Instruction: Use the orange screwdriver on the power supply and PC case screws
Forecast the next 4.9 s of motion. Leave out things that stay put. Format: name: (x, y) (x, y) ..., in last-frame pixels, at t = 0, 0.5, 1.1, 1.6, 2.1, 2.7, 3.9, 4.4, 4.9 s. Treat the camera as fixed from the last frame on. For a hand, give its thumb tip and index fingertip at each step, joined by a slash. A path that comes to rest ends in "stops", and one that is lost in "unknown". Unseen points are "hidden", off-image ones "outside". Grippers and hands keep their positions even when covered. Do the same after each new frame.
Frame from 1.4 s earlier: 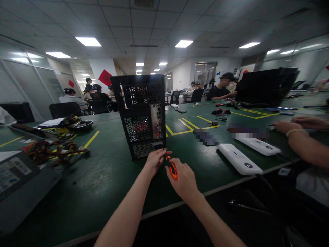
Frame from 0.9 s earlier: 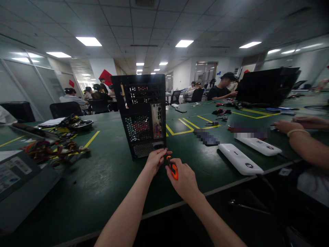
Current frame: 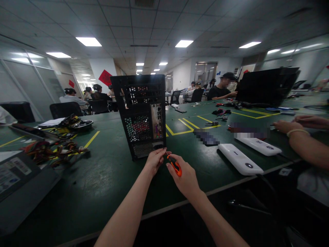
orange and black screwdriver: (174, 165) (172, 166) (171, 166) (172, 167) (173, 166) (172, 165) (176, 161) (172, 163) (171, 159)

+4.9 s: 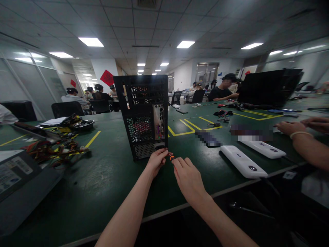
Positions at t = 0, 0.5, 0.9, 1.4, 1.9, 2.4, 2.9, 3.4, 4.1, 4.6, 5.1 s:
orange and black screwdriver: (173, 160) (171, 159) (171, 160) (175, 164) (172, 162) (172, 160) (174, 163) (174, 163) (177, 161) (177, 163) (183, 161)
right hand: (176, 167)/(171, 164) (174, 169)/(169, 164) (174, 169)/(168, 163) (175, 167)/(170, 161) (173, 164)/(171, 161) (173, 165)/(170, 161) (173, 163)/(172, 157) (172, 165)/(170, 158) (176, 165)/(176, 159) (178, 165)/(175, 161) (182, 161)/(181, 161)

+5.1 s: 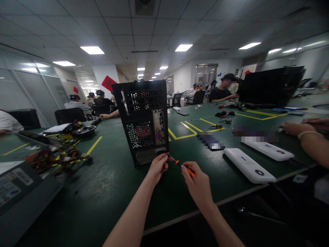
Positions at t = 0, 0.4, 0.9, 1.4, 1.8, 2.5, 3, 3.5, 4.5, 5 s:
orange and black screwdriver: (185, 167) (180, 171) (182, 170) (183, 168) (182, 169) (172, 172) (169, 173) (166, 175) (162, 169) (162, 172)
left hand: (168, 156)/(170, 154) (168, 157)/(170, 154) (168, 156)/(169, 154) (167, 156)/(169, 154) (166, 156)/(168, 154) (161, 161)/(163, 156) (160, 160)/(162, 157) (159, 159)/(162, 157) (159, 154)/(161, 159) (160, 156)/(161, 160)
right hand: (184, 167)/(183, 167) (181, 173)/(177, 169) (181, 172)/(179, 167) (182, 168)/(181, 167) (183, 173)/(178, 167) (171, 173)/(169, 170) (170, 174)/(168, 171) (165, 176)/(164, 173) (164, 177)/(161, 176) (163, 180)/(161, 175)

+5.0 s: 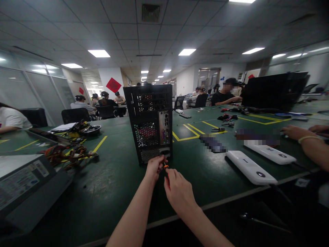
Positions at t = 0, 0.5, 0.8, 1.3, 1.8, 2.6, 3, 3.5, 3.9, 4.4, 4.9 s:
right hand: (168, 177)/(166, 173) (172, 176)/(167, 173) (170, 173)/(167, 169) (170, 176)/(164, 169) (169, 175)/(164, 169) (167, 173)/(165, 164) (172, 173)/(165, 169) (170, 175)/(164, 172) (173, 173)/(169, 172) (174, 172)/(169, 166) (165, 175)/(164, 170)

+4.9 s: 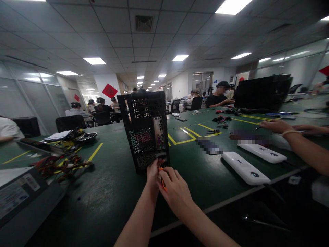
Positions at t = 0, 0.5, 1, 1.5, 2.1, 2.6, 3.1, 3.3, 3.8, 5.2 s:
orange and black screwdriver: (162, 180) (165, 177) (167, 174) (168, 173) (179, 169) (184, 171) (187, 166) (188, 164) (184, 163) (185, 161)
right hand: (161, 181)/(160, 176) (166, 180)/(165, 176) (168, 176)/(166, 175) (169, 174)/(166, 171) (181, 172)/(176, 167) (184, 171)/(181, 167) (168, 159)/(168, 158) stops

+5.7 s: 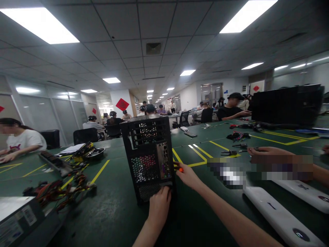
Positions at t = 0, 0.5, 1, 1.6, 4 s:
orange and black screwdriver: (179, 168) (169, 187) (140, 181) hidden hidden
black PC case: (149, 158) (141, 155) (116, 152) (92, 148) (87, 148)
grey power supply with cables: (23, 223) (23, 223) (23, 223) (23, 223) outside
left hand: (168, 193)/(171, 190) (160, 193)/(161, 190) (129, 185)/(131, 184) (107, 175)/(107, 175) outside
right hand: (177, 172)/(173, 164) (162, 164)/(158, 163) (138, 162)/(138, 157) unknown

